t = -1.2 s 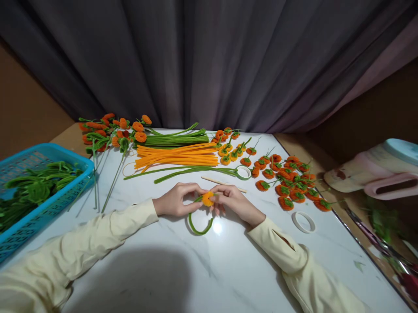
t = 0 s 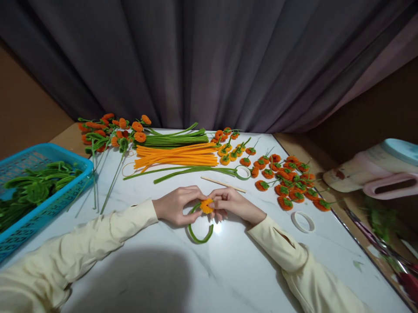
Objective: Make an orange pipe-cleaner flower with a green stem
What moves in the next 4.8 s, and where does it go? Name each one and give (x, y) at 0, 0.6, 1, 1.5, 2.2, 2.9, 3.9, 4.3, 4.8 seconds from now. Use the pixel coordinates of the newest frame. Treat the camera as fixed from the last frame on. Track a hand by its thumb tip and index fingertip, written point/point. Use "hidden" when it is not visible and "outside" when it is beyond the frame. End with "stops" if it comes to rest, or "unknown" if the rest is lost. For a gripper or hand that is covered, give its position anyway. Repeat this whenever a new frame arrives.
orange pipe-cleaner flower with green stem: (206, 206) (206, 201) (205, 200) (205, 200) (208, 198) (207, 195) (209, 198) (203, 195) (200, 198)
left hand: (199, 212)/(209, 204) (201, 206)/(205, 200) (202, 204)/(204, 199) (201, 205)/(204, 199) (204, 200)/(205, 195) (206, 196)/(203, 193) (203, 196)/(201, 197) (205, 198)/(205, 193) (204, 198)/(203, 194)
right hand: (208, 204)/(207, 208) (206, 204)/(204, 202) (207, 208)/(201, 199) (205, 208)/(202, 201) (202, 204)/(205, 200) (204, 202)/(205, 191) (203, 204)/(204, 197) (203, 199)/(205, 193) (206, 198)/(210, 196)

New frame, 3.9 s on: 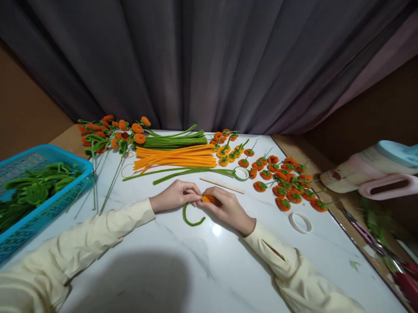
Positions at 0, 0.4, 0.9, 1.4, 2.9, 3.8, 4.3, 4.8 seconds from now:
orange pipe-cleaner flower with green stem: (207, 199) (202, 196) (199, 199) (199, 201) stops
left hand: (202, 197)/(200, 198) (203, 199)/(204, 194) (203, 199)/(201, 195) (204, 200)/(203, 197) (194, 202)/(199, 199) (194, 203)/(199, 199) (197, 202)/(200, 197) (198, 203)/(200, 198)

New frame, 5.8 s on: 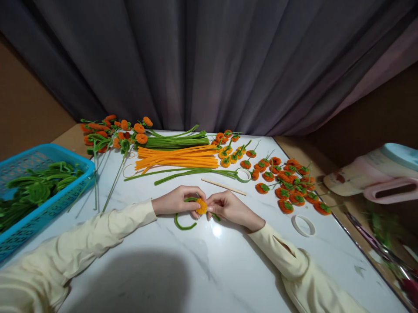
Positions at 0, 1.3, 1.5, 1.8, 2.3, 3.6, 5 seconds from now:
orange pipe-cleaner flower with green stem: (201, 207) (201, 189) stops
left hand: (205, 206)/(205, 203) (207, 195)/(210, 189) (206, 194)/(208, 187) (204, 194)/(208, 190) (198, 198)/(208, 189) (197, 196)/(208, 182) (202, 193)/(207, 195)
right hand: (202, 207)/(202, 211) (205, 203)/(202, 200) (205, 202)/(204, 199) (207, 202)/(204, 200) (208, 201)/(206, 203) (204, 201)/(200, 206) (204, 200)/(205, 191)

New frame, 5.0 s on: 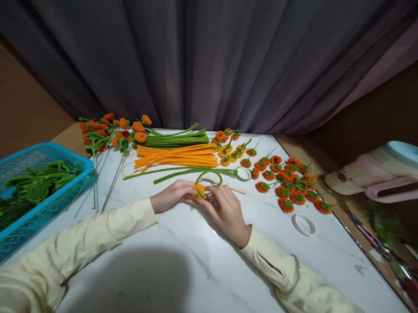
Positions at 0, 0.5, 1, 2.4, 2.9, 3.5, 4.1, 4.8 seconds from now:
left hand: (201, 192)/(207, 194) (204, 185)/(208, 195) (206, 188)/(207, 200) (205, 195)/(208, 184) (204, 196)/(205, 183) (202, 199)/(206, 191) (199, 201)/(205, 194) (202, 202)/(206, 196)
right hand: (203, 199)/(204, 190) (206, 199)/(204, 194) (202, 200)/(201, 193) (208, 194)/(203, 189) (207, 195)/(202, 191) (210, 191)/(206, 189) (208, 197)/(207, 201) (207, 197)/(206, 201)

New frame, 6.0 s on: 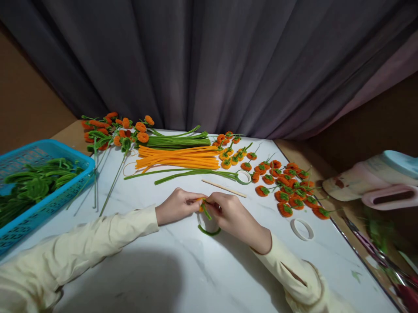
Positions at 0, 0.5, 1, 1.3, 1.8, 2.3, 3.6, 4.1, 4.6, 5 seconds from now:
orange pipe-cleaner flower with green stem: (202, 205) (203, 205) (204, 208) (203, 207) (202, 194) (203, 197) (202, 197) (200, 195) (202, 201) (201, 203)
left hand: (199, 202)/(209, 199) (200, 202)/(210, 196) (200, 202)/(210, 197) (201, 201)/(208, 195) (203, 187)/(210, 191) (205, 191)/(212, 193) (205, 190)/(209, 199) (204, 185)/(207, 195) (207, 193)/(208, 203) (207, 194)/(203, 210)
right hand: (212, 206)/(208, 210) (212, 209)/(208, 215) (213, 208)/(210, 212) (211, 210)/(206, 210) (212, 201)/(205, 193) (214, 200)/(205, 195) (216, 198)/(206, 197) (211, 207)/(204, 203) (211, 205)/(208, 203) (212, 204)/(207, 208)

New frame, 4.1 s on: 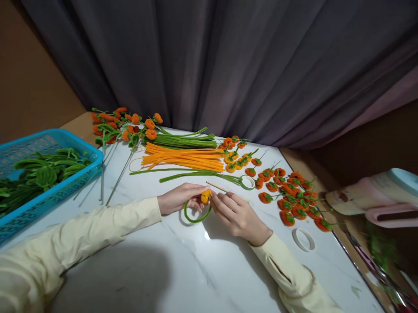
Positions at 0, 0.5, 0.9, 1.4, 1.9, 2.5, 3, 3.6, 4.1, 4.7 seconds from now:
orange pipe-cleaner flower with green stem: (206, 197) (208, 202) (207, 204) (206, 208) (207, 208) (208, 200) stops
left hand: (211, 187)/(212, 197) (214, 195)/(213, 206) (214, 196)/(208, 212) (216, 203)/(208, 216) (210, 207)/(216, 211) (209, 198)/(214, 197) (210, 199)/(214, 195) (212, 196)/(216, 194) (210, 198)/(215, 195) (211, 204)/(215, 197)
right hand: (217, 210)/(210, 205) (216, 207)/(213, 206) (218, 206)/(212, 211) (214, 208)/(211, 217) (211, 210)/(215, 214) (209, 203)/(205, 209) (208, 202)/(203, 208) (217, 198)/(215, 200) (215, 200)/(213, 202) (213, 201)/(213, 203)

